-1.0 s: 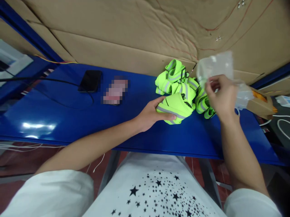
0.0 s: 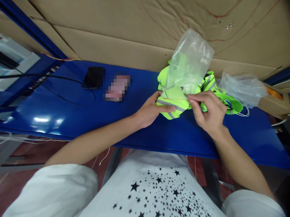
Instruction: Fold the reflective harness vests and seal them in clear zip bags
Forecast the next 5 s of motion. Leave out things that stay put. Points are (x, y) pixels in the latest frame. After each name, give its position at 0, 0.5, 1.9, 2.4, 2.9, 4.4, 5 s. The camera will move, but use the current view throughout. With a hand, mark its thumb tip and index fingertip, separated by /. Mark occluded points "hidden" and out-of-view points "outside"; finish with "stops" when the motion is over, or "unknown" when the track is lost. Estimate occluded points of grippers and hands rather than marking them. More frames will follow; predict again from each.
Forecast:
folded neon reflective harness vest: (174, 102) (171, 91) (168, 109) (163, 122) (162, 117) (159, 124) (161, 131)
clear zip bag: (189, 64) (184, 65) (165, 115) (167, 116) (165, 109) (163, 115) (164, 122)
left hand: (178, 108)/(171, 95) (171, 93)/(164, 87) (179, 102)/(176, 95) (176, 98)/(180, 101) (163, 83)/(172, 88) (157, 87)/(170, 91) (173, 117)/(174, 94)
right hand: (191, 103)/(187, 98) (176, 112)/(172, 102) (181, 109)/(175, 102) (182, 115)/(185, 117) (187, 100)/(186, 99) (181, 105)/(184, 107) (179, 111)/(182, 110)

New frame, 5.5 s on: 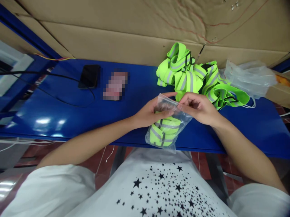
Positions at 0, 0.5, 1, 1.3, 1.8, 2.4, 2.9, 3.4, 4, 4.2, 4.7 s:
folded neon reflective harness vest: (164, 130) (166, 129) (166, 133) (167, 134) (166, 133) (165, 134) (164, 132) (167, 123) (165, 119) (173, 111) (144, 72)
clear zip bag: (167, 122) (169, 125) (168, 129) (169, 131) (168, 126) (167, 128) (166, 126) (168, 118) (167, 113) (174, 107) (143, 62)
left hand: (175, 111)/(177, 96) (170, 103)/(170, 104) (171, 108)/(170, 109) (172, 109)/(172, 110) (169, 103)/(168, 104) (172, 109)/(168, 109) (169, 104)/(167, 104) (166, 96)/(165, 98) (162, 90)/(161, 91) (169, 110)/(168, 90) (142, 72)/(136, 67)
right hand: (176, 108)/(180, 109) (177, 108)/(180, 111) (173, 114)/(175, 112) (171, 111)/(176, 113) (175, 110)/(180, 111) (173, 111)/(175, 110) (175, 110)/(177, 109) (185, 104)/(182, 105) (186, 99)/(183, 99) (195, 89)/(193, 85) (194, 89)/(189, 86)

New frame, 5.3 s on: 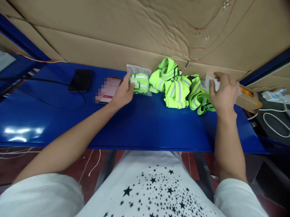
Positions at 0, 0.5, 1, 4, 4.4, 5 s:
neon reflective harness vest with black buckle: (201, 98) (200, 97) (194, 108) (166, 109) (166, 106) (171, 108)
left hand: (137, 82)/(131, 72) (149, 99)/(157, 92) (157, 114)/(164, 104) (145, 102)/(148, 99) (139, 87)/(126, 87) (157, 105)/(159, 101)
right hand: (211, 83)/(212, 76) (202, 97)/(201, 89) (198, 107)/(192, 103) unknown

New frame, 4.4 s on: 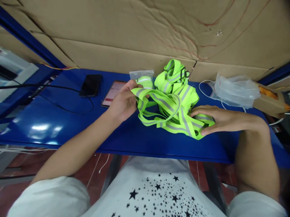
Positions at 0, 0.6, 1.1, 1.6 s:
neon reflective harness vest with black buckle: (172, 113) (173, 117) (165, 112) (164, 115)
left hand: (144, 92)/(131, 91) (163, 110)/(165, 106) (170, 87)/(185, 73) (178, 112)/(187, 94)
right hand: (198, 131)/(190, 118) (193, 112)/(190, 107) (182, 123)/(185, 112) (190, 100)/(189, 92)

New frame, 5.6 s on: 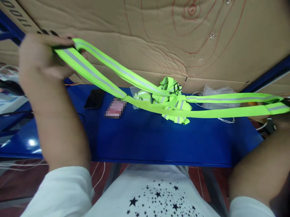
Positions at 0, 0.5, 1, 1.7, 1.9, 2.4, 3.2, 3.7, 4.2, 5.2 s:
neon reflective harness vest with black buckle: (163, 105) (166, 108) (170, 112) (167, 111) (167, 111) (166, 113) (171, 107) (169, 104) (169, 107) (163, 114)

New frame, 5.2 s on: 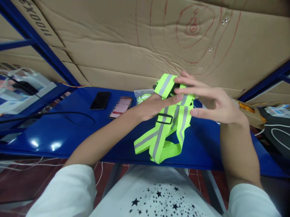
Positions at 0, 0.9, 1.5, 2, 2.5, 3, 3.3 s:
neon reflective harness vest with black buckle: (167, 116) (175, 111) (174, 111) (176, 113) (176, 112) (181, 105) (180, 106)
left hand: (185, 96)/(184, 97) (178, 95)/(187, 102) (176, 110)/(182, 90) (185, 114)/(188, 111) (181, 103)/(182, 100) (181, 107)/(184, 106) (176, 99)/(180, 97)
right hand: (187, 111)/(177, 86) (189, 93)/(183, 84) (177, 108)/(171, 83) (181, 109)/(167, 98) (184, 112)/(173, 93) (177, 100)/(174, 83) (179, 98)/(167, 88)

